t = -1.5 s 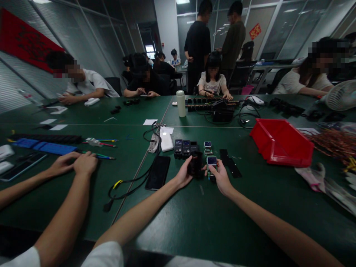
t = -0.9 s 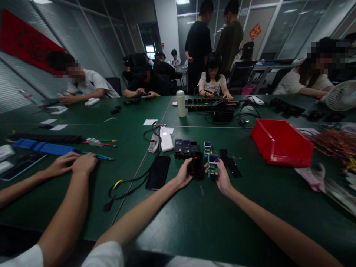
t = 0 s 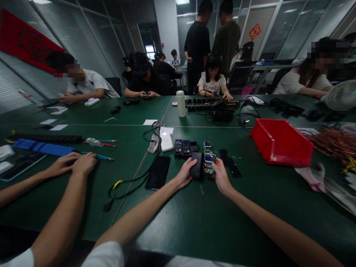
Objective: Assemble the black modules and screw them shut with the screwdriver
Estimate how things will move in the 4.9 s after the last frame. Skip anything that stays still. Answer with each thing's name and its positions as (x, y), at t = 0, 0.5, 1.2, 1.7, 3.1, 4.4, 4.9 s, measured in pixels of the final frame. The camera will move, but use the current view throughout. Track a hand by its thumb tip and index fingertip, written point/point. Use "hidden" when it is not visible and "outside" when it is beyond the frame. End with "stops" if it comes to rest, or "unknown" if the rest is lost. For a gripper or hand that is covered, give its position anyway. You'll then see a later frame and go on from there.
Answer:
right hand: (214, 163)/(213, 158) (211, 165)/(213, 159) (210, 166)/(213, 160) (210, 166)/(212, 161) (208, 167)/(212, 163) stops

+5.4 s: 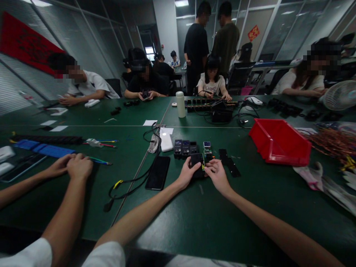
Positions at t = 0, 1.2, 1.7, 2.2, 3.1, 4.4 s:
right hand: (206, 168)/(211, 163) (205, 170)/(203, 165) stops

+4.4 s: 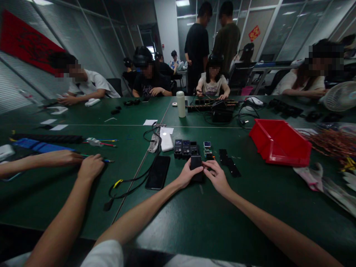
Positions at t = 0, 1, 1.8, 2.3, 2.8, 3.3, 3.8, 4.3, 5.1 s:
black module casing: (196, 168) (197, 168) (203, 166) (206, 168) (206, 168) (206, 169) (207, 171) (207, 172) (206, 175)
left hand: (203, 168)/(200, 161) (202, 168)/(200, 161) (203, 168)/(200, 153) (203, 169)/(204, 162) (205, 170)/(204, 166) stops

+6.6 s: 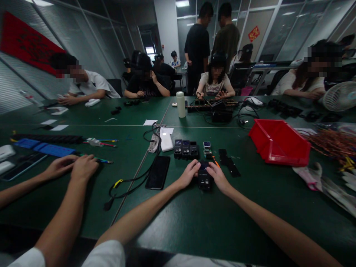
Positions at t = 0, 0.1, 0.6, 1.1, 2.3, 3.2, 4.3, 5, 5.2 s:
black module casing: (204, 175) (204, 176) (206, 173) (204, 169) (204, 168) stops
left hand: (200, 164)/(201, 167) (200, 164)/(201, 166) (206, 173)/(205, 168) (204, 169)/(202, 168) stops
right hand: (207, 167)/(203, 164) (207, 167)/(202, 164) (210, 165)/(206, 163) (209, 166)/(208, 159) stops

